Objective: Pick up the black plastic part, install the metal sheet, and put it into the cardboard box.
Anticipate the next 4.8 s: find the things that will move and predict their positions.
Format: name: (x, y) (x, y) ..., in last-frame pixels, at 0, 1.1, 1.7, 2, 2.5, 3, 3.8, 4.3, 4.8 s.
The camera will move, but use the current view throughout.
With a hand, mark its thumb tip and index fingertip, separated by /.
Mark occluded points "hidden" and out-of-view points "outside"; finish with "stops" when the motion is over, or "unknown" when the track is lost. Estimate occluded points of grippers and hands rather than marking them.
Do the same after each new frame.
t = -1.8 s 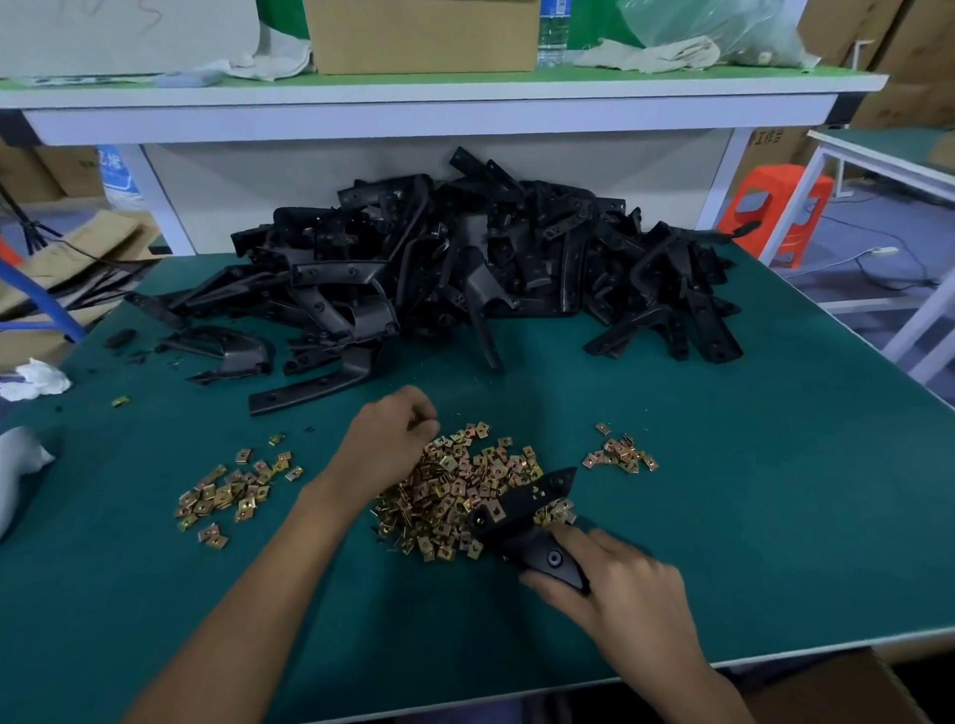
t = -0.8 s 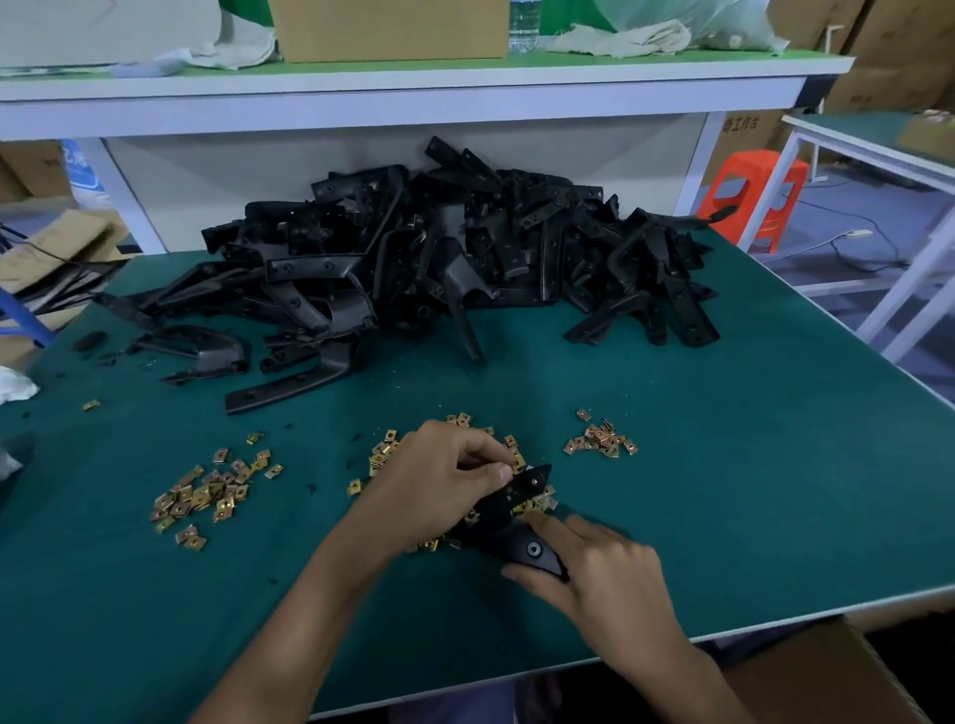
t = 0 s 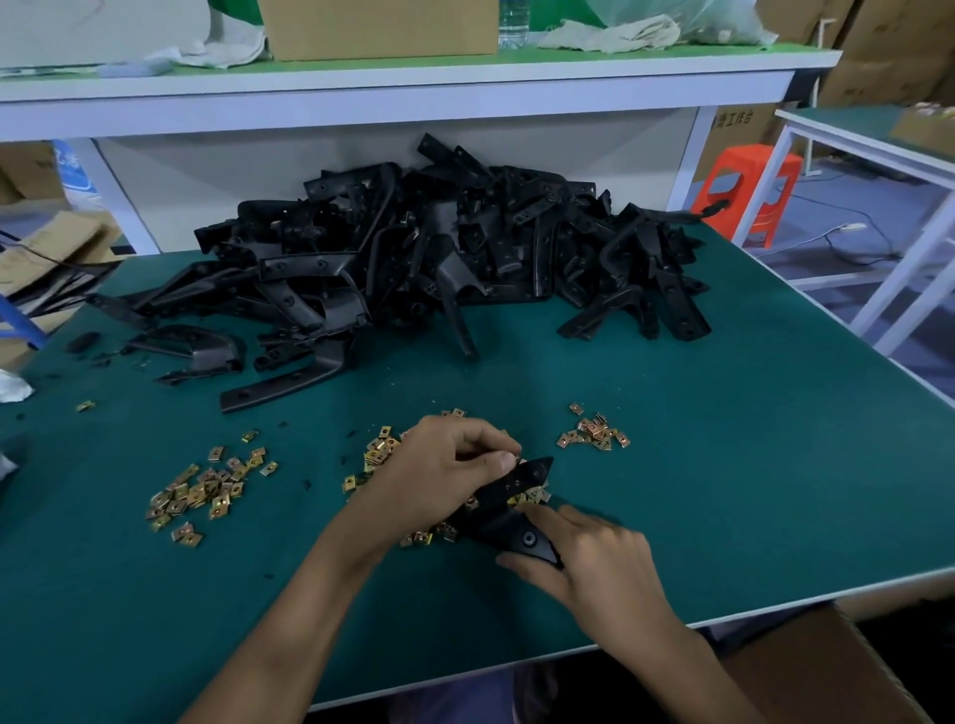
black plastic part: (512, 522) (515, 518) (763, 538) outside hidden hidden hidden hidden hidden
black plastic part: (603, 311) (603, 311) (603, 311) (603, 311) (603, 311) (581, 319) (595, 430) (530, 462) (512, 469)
small brass metal clip: (515, 458) (507, 472) (795, 489) hidden hidden hidden hidden hidden hidden
small brass metal clip: hidden hidden hidden hidden hidden hidden hidden (445, 470) (465, 485)
left hand: (508, 455)/(520, 452) (522, 482)/(497, 467) (489, 460)/(492, 437) unknown
right hand: (502, 553)/(523, 524) (503, 553)/(524, 526) (734, 596)/(784, 580) outside (665, 388)/(676, 372) (528, 338)/(544, 354) (566, 469)/(578, 460) (514, 492)/(542, 461) (501, 503)/(530, 459)

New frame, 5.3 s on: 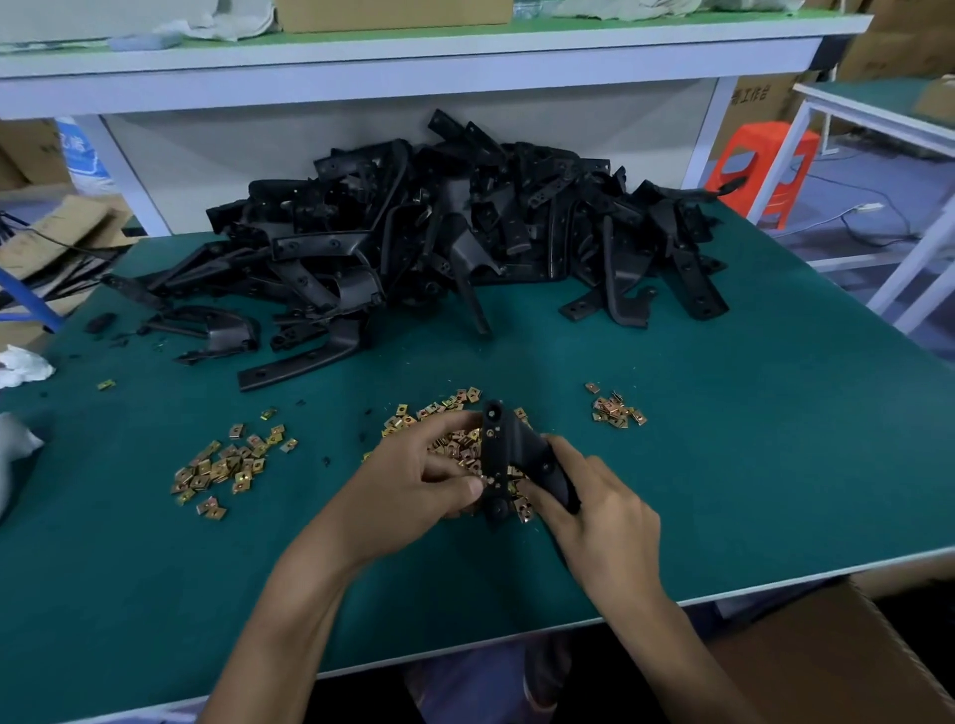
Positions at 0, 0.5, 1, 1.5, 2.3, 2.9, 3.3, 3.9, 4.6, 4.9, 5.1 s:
black plastic part: (527, 455) (568, 435) (666, 425) (661, 426) (598, 425) (560, 429) (558, 428) (563, 426) (789, 546) hidden hidden
small brass metal clip: (485, 482) (518, 443) (642, 399) (633, 407) (555, 424) hidden hidden hidden (707, 478) hidden hidden
small brass metal clip: hidden hidden hidden hidden (546, 372) (522, 379) (521, 385) (520, 397) (761, 461) hidden hidden
left hand: (477, 481)/(489, 416) (524, 445)/(518, 446) (562, 391)/(566, 405) (585, 447)/(568, 445) (549, 378)/(555, 362) (526, 386)/(528, 378) (522, 386)/(523, 383) (551, 402)/(523, 392) (755, 506)/(729, 434) (773, 553)/(783, 510) (644, 505)/(658, 489)
right hand: (521, 486)/(547, 440) (552, 465)/(591, 422) (621, 448)/(673, 420) (619, 448)/(664, 422) (572, 459)/(606, 409) (546, 468)/(578, 410) (545, 468)/(576, 411) (547, 470)/(580, 409) (730, 647)/(730, 636) outside (874, 553)/(886, 529)

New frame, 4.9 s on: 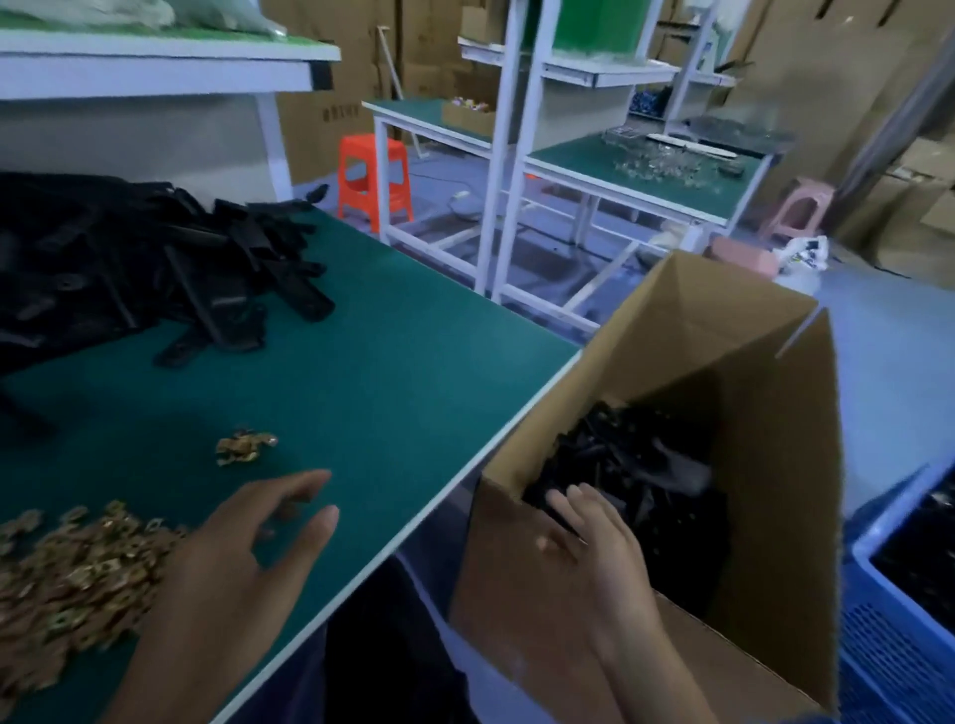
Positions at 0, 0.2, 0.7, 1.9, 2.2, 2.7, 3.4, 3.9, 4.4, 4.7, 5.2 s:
black plastic part: (213, 302) (213, 302) (188, 283) (318, 409) (316, 421) (252, 454) (205, 481) (245, 461) (344, 432) (322, 428) (236, 464)
small brass metal clip: hidden hidden hidden hidden hidden (146, 450) (127, 499) (169, 482) (283, 437) (337, 415) (201, 478)
small brass metal clip: hidden hidden hidden hidden hidden hidden hidden hidden (226, 450) (247, 448) (143, 432)
left hand: (330, 517)/(334, 474) (227, 540)/(237, 517) (56, 569)/(64, 521) (163, 464)/(170, 454) (186, 434)/(180, 431) (131, 460)/(141, 444) (128, 507)/(130, 494) (187, 483)/(145, 448) (160, 428)/(179, 416) (255, 446)/(247, 437) (142, 437)/(154, 412)
right hand: (568, 491)/(567, 484) (444, 456)/(448, 434) (175, 322)/(212, 304) (291, 417)/(307, 377) (282, 430)/(296, 401) (234, 483)/(257, 434) (194, 519)/(213, 449) (222, 500)/(267, 431) (314, 444)/(324, 430) (291, 452)/(313, 429) (216, 498)/(249, 435)

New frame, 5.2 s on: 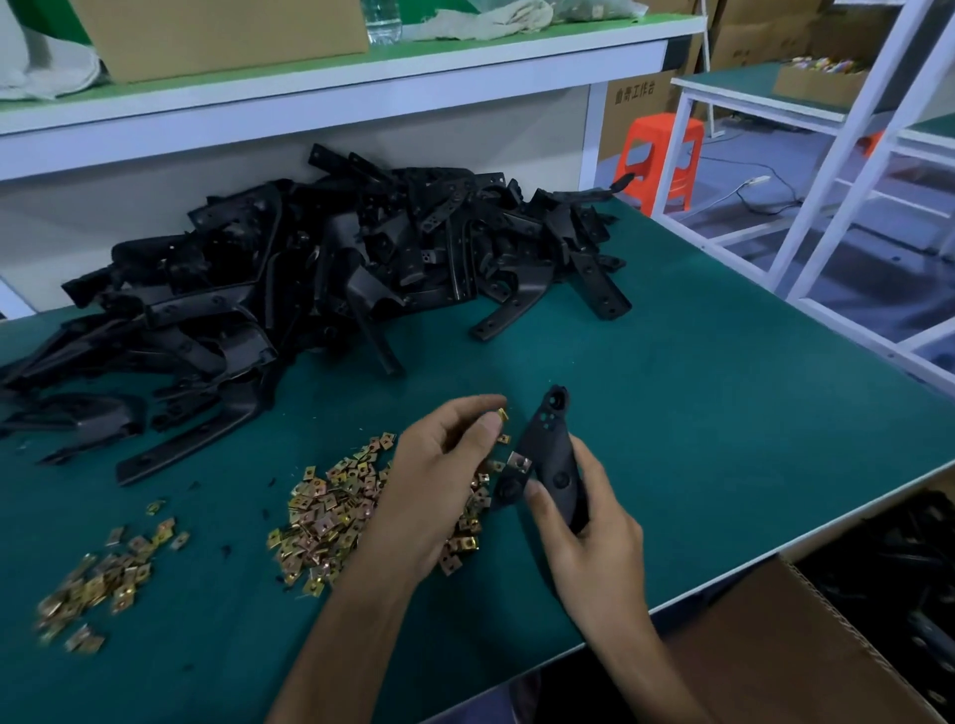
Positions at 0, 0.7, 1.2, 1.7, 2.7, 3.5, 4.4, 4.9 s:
black plastic part: (554, 463) (527, 466) (504, 471) (522, 474) hidden hidden hidden hidden
black plastic part: (597, 285) (597, 285) (597, 285) (597, 285) (597, 285) (609, 319) (393, 559) (366, 565)
black plastic part: hidden hidden hidden hidden hidden (555, 376) (529, 423) (529, 423)
small brass metal clip: (519, 463) (486, 475) (471, 488) (476, 473) hidden hidden hidden hidden
small brass metal clip: (501, 415) (483, 421) (468, 436) (501, 427) hidden hidden hidden hidden
left hand: (494, 416)/(509, 398) (478, 424)/(493, 409) (462, 433)/(479, 381) (491, 428)/(500, 407) (574, 618)/(594, 606) (555, 460)/(554, 465) (351, 523)/(353, 502) (357, 534)/(358, 517)
right hand: (531, 488)/(562, 435) (507, 497)/(532, 434) (491, 501)/(509, 436) (501, 517)/(526, 453) (619, 334)/(628, 316) (609, 374)/(610, 407) (462, 547)/(481, 547) (453, 554)/(475, 546)

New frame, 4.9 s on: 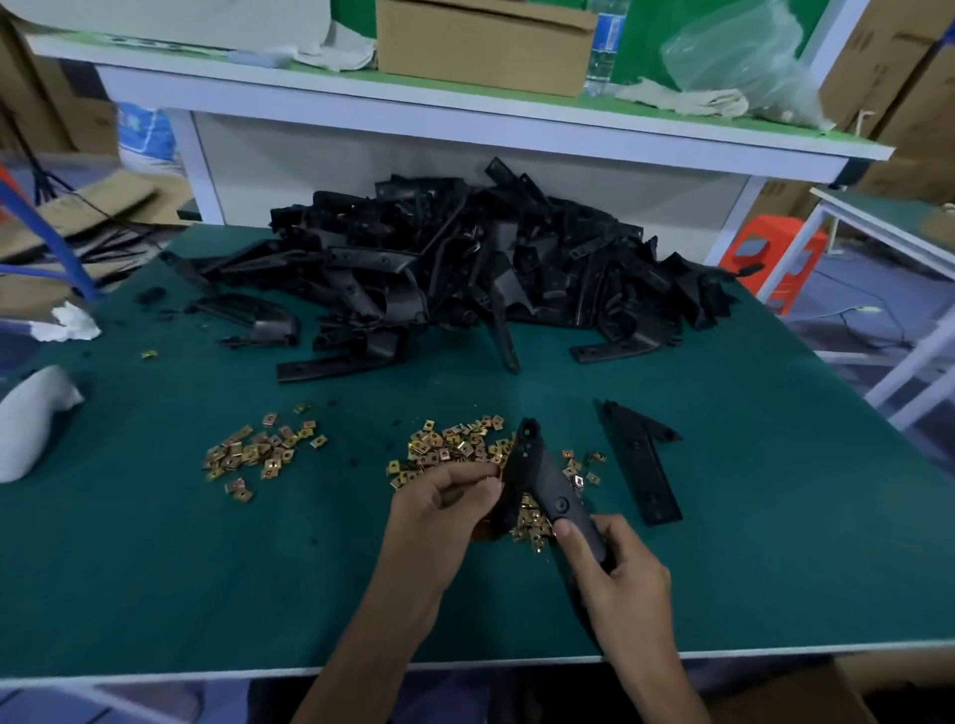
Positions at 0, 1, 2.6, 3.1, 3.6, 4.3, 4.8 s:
black plastic part: (555, 496) (695, 473) (583, 485) outside hidden hidden hidden
black plastic part: (639, 457) (639, 457) (639, 457) (639, 457) (639, 457) (693, 463) (656, 492)
small brass metal clip: (497, 479) (641, 456) hidden (791, 496) hidden hidden hidden
small brass metal clip: hidden hidden (528, 451) (855, 485) hidden hidden hidden
left hand: (495, 483)/(499, 470) (595, 441)/(595, 436) (529, 459)/(528, 476) unknown
right hand: (570, 529)/(577, 534) (658, 520)/(642, 537) (564, 532)/(580, 553) (817, 591)/(787, 602) (773, 539)/(772, 536) (683, 487)/(695, 475) (636, 532)/(648, 520)

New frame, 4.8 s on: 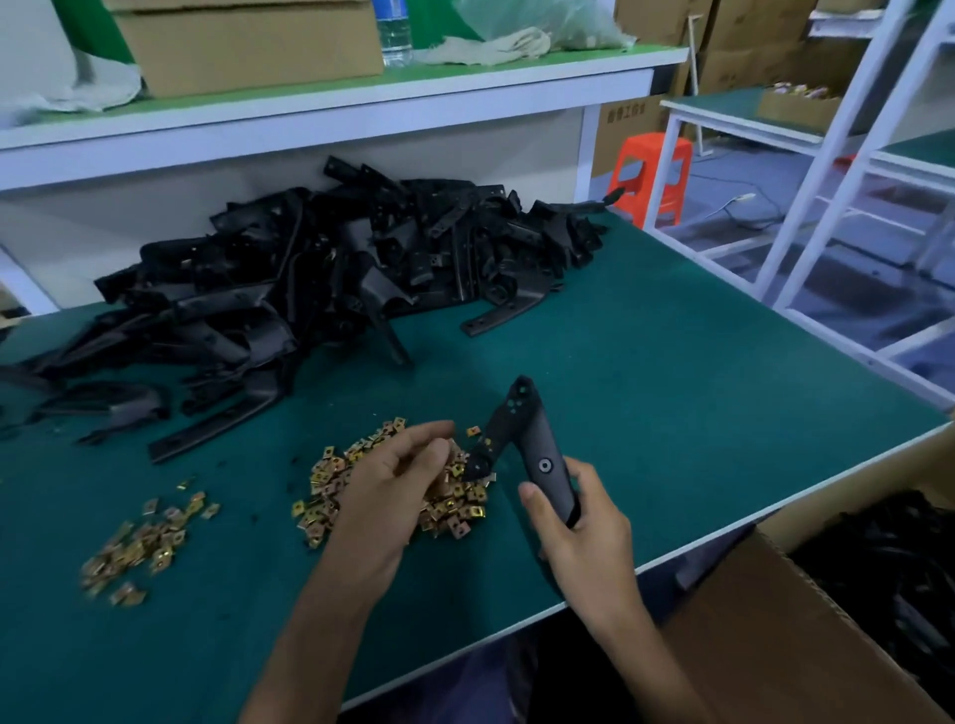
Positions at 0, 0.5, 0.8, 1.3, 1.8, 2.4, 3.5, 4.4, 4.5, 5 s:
black plastic part: (536, 445) (515, 457) (517, 460) (549, 439) (531, 447) (522, 452) (509, 460) hidden hidden hidden
small brass metal clip: (451, 439) (452, 446) (465, 462) (503, 430) (481, 448) (471, 457) (459, 468) hidden hidden hidden
small brass metal clip: hidden hidden hidden hidden (472, 396) (470, 407) (468, 420) hidden hidden hidden
left hand: (440, 442)/(457, 426) (448, 451)/(452, 440) (463, 466)/(464, 462) (465, 422)/(468, 415) (465, 396)/(470, 387) (469, 412)/(476, 394) (466, 419)/(467, 395) (501, 441)/(520, 437) (480, 443)/(496, 437) (384, 479)/(402, 473)
right hand: (528, 489)/(542, 471) (514, 501)/(527, 483) (511, 503)/(528, 486) (538, 483)/(550, 471) (525, 490)/(538, 475) (515, 495)/(530, 482) (505, 498)/(515, 478) (862, 532)/(864, 524) (740, 476)/(742, 462) (359, 341)/(397, 321)

